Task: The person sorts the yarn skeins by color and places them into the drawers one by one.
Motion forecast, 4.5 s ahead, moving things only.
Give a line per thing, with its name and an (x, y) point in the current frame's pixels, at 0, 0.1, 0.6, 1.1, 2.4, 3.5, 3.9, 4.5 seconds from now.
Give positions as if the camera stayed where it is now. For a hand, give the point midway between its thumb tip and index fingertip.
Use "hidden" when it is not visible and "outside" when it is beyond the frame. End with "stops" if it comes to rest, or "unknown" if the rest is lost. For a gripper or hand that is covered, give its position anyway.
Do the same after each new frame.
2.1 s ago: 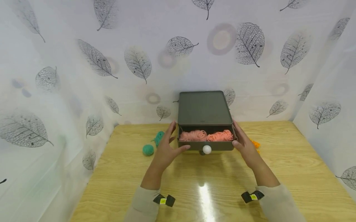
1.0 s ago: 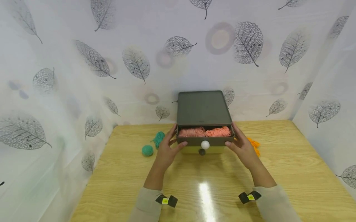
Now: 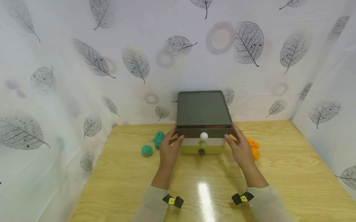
left hand: (180, 131) (179, 131) (179, 131) (179, 131) (190, 144) (205, 146) stops

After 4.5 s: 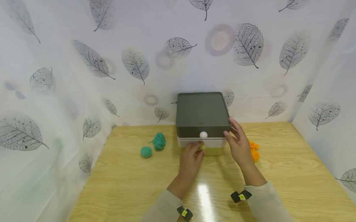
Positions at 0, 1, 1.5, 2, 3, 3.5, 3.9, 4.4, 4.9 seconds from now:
white drawer with yellow-green knob: (202, 143) (203, 147) (204, 151) stops
left hand: (204, 148) (205, 155) (206, 161) (206, 164) (205, 165) (202, 164) (192, 160) (175, 150) (165, 146)

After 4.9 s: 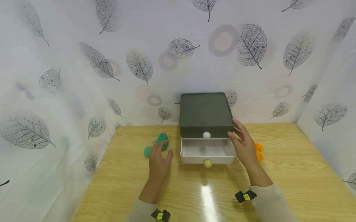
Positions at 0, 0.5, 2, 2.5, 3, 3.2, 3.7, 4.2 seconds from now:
small teal yarn ball: (149, 152) hidden (150, 152) (152, 152) (152, 147) (152, 146) (158, 144) (167, 146)
left hand: (169, 145) (159, 147) (154, 152) (154, 151) (154, 147) (154, 145) (161, 143) (170, 145)

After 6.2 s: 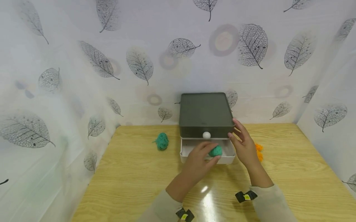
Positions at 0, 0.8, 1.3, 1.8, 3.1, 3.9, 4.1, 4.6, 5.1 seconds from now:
small teal yarn ball: (216, 151) (221, 153) stops
left hand: (219, 151) (222, 152) (223, 152) (223, 152) (215, 148) (182, 134) (176, 133) (168, 131) (166, 135)

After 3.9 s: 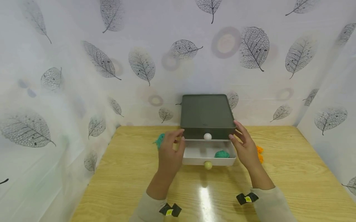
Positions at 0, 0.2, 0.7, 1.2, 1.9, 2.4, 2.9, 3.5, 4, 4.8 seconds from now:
loose teal yarn skein: (160, 141) (160, 141) (160, 141) (160, 141) (164, 142) (166, 143) (167, 144) (167, 144) (166, 139) (165, 136)
left hand: (183, 135) (178, 134) (169, 132) (166, 136) (167, 141) (167, 143) (166, 145) (165, 144) (164, 139) (163, 136)

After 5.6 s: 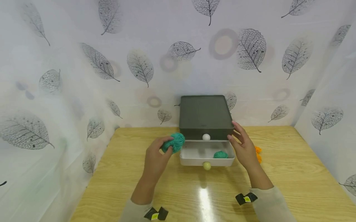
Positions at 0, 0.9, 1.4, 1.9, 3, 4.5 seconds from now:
loose teal yarn skein: (175, 142) (192, 147) (196, 149) (198, 150) (200, 153) (197, 153)
left hand: (172, 144) (190, 148) (195, 148) (198, 150) (200, 152) (183, 142)
right hand: (231, 129) (231, 129) (231, 129) (231, 129) (231, 129) (232, 137)

